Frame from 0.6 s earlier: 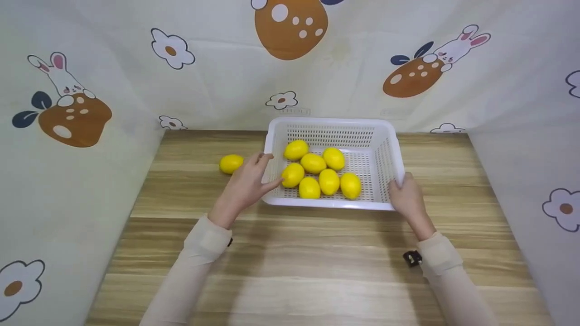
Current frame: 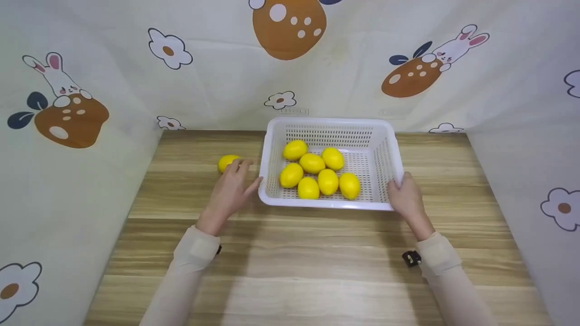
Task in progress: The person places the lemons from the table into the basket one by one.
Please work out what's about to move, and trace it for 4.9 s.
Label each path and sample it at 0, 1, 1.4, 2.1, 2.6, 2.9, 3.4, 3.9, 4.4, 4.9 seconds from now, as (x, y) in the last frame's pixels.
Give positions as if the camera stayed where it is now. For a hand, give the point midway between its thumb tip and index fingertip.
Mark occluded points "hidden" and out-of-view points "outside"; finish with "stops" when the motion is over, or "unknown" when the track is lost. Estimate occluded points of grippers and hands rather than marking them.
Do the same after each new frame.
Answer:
yellow lemon: (230, 164) (230, 164) (234, 164) (234, 164) (236, 163) (236, 163) (236, 162) (235, 161) (238, 159) (243, 157)
left hand: (254, 172) (236, 167) (236, 163) (235, 163) (236, 165) (237, 165) (237, 164) (235, 162) (238, 161) (243, 159)

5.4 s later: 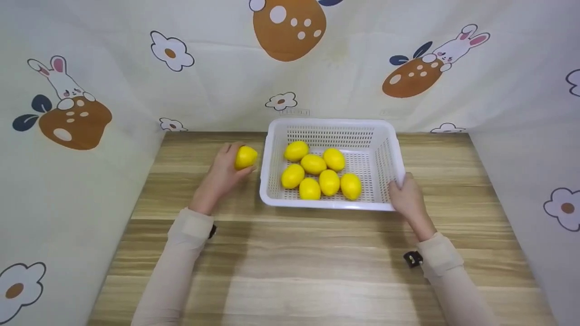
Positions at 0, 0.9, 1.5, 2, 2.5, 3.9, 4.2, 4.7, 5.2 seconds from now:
yellow lemon: (246, 157) (252, 153) (260, 150) (269, 147) (278, 149) (304, 158) (307, 159) (313, 166) (317, 172)
left hand: (246, 159) (254, 157) (262, 153) (270, 150) (280, 151) (306, 161) stops

